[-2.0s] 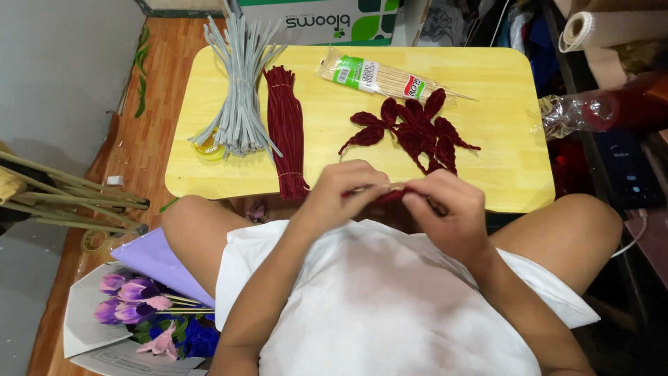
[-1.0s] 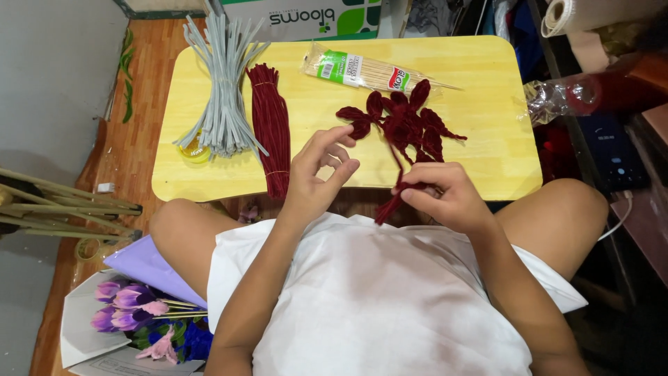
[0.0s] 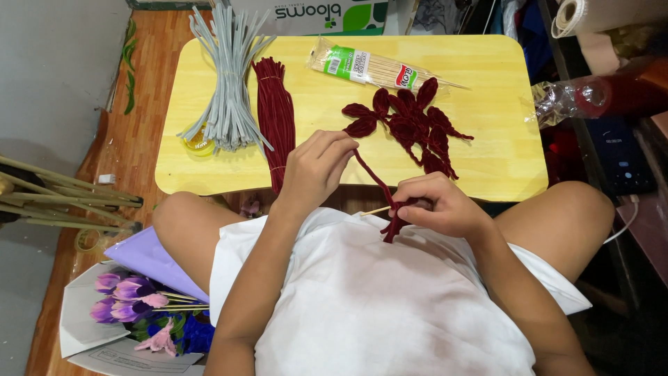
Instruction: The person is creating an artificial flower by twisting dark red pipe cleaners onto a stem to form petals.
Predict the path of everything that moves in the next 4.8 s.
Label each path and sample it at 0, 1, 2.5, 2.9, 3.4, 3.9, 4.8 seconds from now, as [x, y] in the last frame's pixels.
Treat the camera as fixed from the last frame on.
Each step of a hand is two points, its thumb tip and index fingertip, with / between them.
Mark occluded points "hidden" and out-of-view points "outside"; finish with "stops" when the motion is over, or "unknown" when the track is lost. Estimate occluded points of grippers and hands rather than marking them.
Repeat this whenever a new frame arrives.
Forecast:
dark red pipe cleaner petal: [396, 212] [392, 176] [397, 168] [399, 180] [401, 185] [399, 169] [409, 172]
wooden skewer: [378, 210] [384, 166] [393, 160] [379, 169] [381, 176] [388, 155] [384, 157]
left hand: [353, 148]/[359, 144] [361, 165]/[361, 166] [367, 166]/[369, 169] [368, 167]/[367, 170] [373, 175]/[366, 176] [379, 158]/[383, 159] [371, 154]/[377, 145]
right hand: [396, 211]/[396, 218] [400, 186]/[393, 179] [410, 171]/[404, 163] [405, 185]/[397, 178] [409, 188]/[402, 182] [403, 178]/[394, 175] [393, 176]/[386, 159]

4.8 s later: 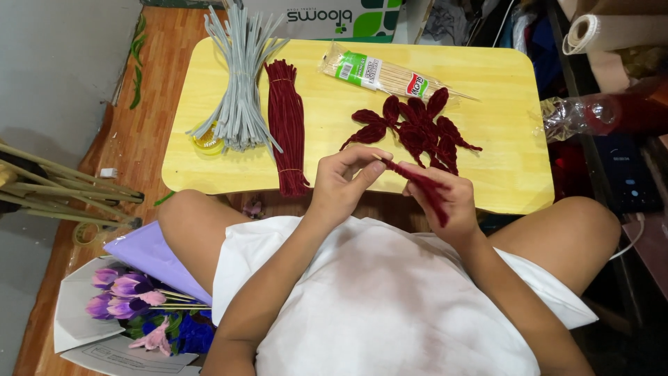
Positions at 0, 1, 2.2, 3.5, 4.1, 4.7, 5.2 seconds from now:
dark red pipe cleaner petal: [420, 183] [403, 181] [397, 184] [403, 193] [388, 159] [390, 161] [396, 169]
wooden skewer: [395, 166] [397, 166] [412, 175] [416, 180] [367, 153] [371, 154] [377, 168]
left hand: [383, 163]/[389, 155] [375, 158]/[375, 151] [393, 184]/[396, 178] [397, 199]/[395, 196] [374, 158]/[379, 157] [378, 160]/[377, 160] [387, 172]/[389, 170]
right hand: [402, 185]/[396, 168] [430, 175]/[422, 182] [419, 176]/[416, 165] [424, 169]/[432, 174] [416, 179]/[412, 177] [416, 181]/[414, 183] [430, 174]/[426, 182]

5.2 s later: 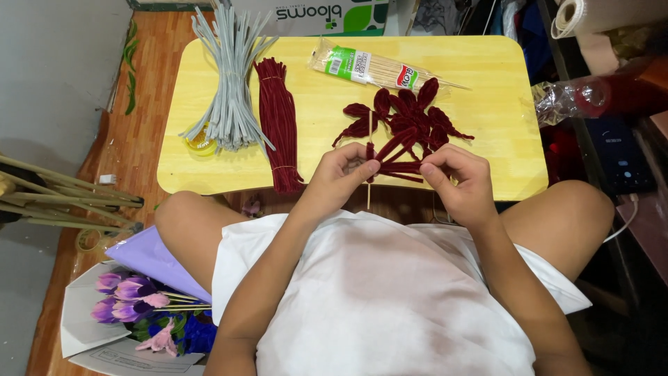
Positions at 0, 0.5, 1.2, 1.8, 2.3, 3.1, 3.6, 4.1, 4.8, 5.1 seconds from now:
dark red pipe cleaner petal: [388, 160] [407, 187] [363, 134] [389, 150] [373, 140] [382, 149] [390, 163] [372, 154] [388, 171] [384, 157]
wooden skewer: [369, 160] [390, 184] [378, 168] [368, 154] [355, 148] [366, 159] [373, 168] [351, 150] [371, 169] [368, 147]
left hand: [379, 163]/[381, 161] [398, 198]/[397, 193] [349, 137]/[351, 145] [376, 159]/[370, 165] [360, 142]/[363, 153] [378, 156]/[377, 146] [383, 164]/[381, 138] [360, 149]/[362, 143] [378, 163]/[379, 145] [377, 157]/[371, 138]
right hand: [422, 163]/[419, 172] [427, 150]/[423, 161] [461, 142]/[451, 150] [421, 156]/[412, 167] [386, 188]/[392, 204] [412, 167]/[417, 146] [424, 159]/[425, 157] [399, 182]/[402, 180] [416, 168]/[415, 167] [407, 173]/[411, 175]

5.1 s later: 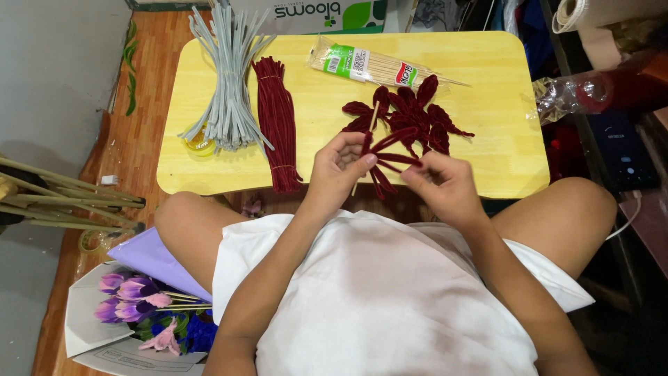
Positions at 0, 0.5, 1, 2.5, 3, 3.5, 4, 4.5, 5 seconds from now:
dark red pipe cleaner petal: [382, 157] [370, 143] [369, 140] [397, 175] [387, 181] [381, 174] [308, 133] [383, 147] [375, 143]
wooden skewer: [366, 146] [353, 144] [351, 143] [440, 142] [414, 161] [433, 168] [393, 173] hidden hidden
left hand: [375, 157]/[369, 137] [363, 147]/[358, 132] [364, 149]/[359, 138] [396, 163]/[397, 171] [390, 176]/[389, 177] [374, 164]/[378, 166] [294, 119]/[300, 120] [376, 155]/[372, 142] [377, 155]/[375, 145]
right hand: [406, 172]/[410, 174] [387, 181]/[386, 175] [383, 191]/[384, 195] [454, 134]/[444, 138] [396, 170]/[396, 162] [411, 170]/[413, 176] [381, 182]/[393, 190] [380, 160]/[380, 146] [384, 161]/[386, 155]

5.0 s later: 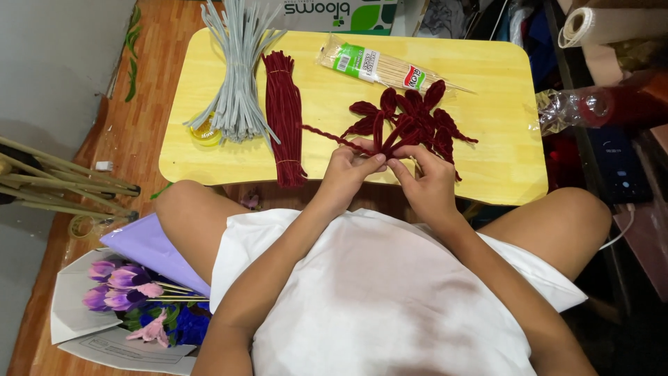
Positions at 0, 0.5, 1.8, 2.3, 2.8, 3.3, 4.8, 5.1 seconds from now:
dark red pipe cleaner petal: [383, 144] [383, 145] [341, 117] [337, 118] [334, 117] [319, 117] [384, 166] [374, 172]
wooden skewer: hidden hidden [383, 193] [387, 188] [390, 186] [387, 192] [403, 191] [395, 191]
left hand: [384, 156]/[383, 146] [384, 153]/[383, 145] [342, 125]/[341, 123] [339, 124]/[337, 123] [336, 122]/[335, 122] [321, 120]/[318, 124] [354, 126]/[383, 139] [327, 125]/[371, 126]
right hand: [391, 162]/[393, 156] [390, 161]/[390, 155] [365, 193]/[363, 190] [366, 188]/[364, 189] [370, 185]/[374, 193] [367, 197]/[377, 206] [373, 169]/[374, 183] [368, 183]/[376, 205]

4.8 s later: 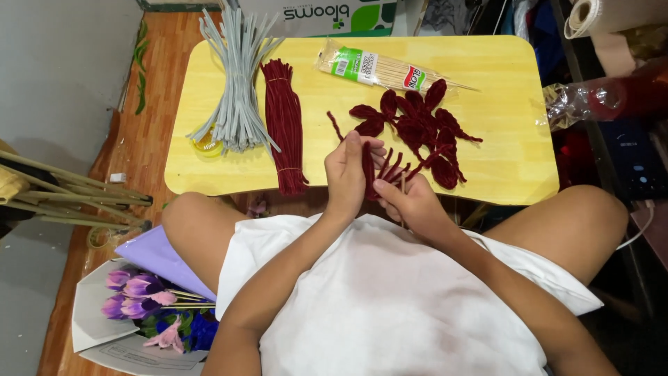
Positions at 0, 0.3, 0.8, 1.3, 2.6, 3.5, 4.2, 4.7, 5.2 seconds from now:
dark red pipe cleaner petal: [382, 172] [373, 178] [384, 156] [390, 166] [393, 183] [395, 193] [373, 154] [367, 153] [356, 148]
wooden skewer: [403, 196] [395, 196] [427, 186] [433, 188] [426, 191] [419, 205] [422, 185] [429, 174] [438, 173]
left hand: [350, 133]/[381, 145] [323, 134]/[367, 132] [379, 153]/[403, 151] [400, 191]/[414, 188] [402, 222]/[413, 214] [402, 237]/[410, 237] [390, 158]/[390, 144] [382, 155]/[384, 149] [370, 148]/[370, 141]
right hand: [371, 175]/[373, 190] [367, 189]/[377, 210] [405, 161]/[405, 166] [416, 155]/[415, 152] [400, 182]/[402, 182] [389, 193]/[382, 185] [397, 162]/[398, 149] [399, 165]/[395, 163] [407, 166]/[410, 172]

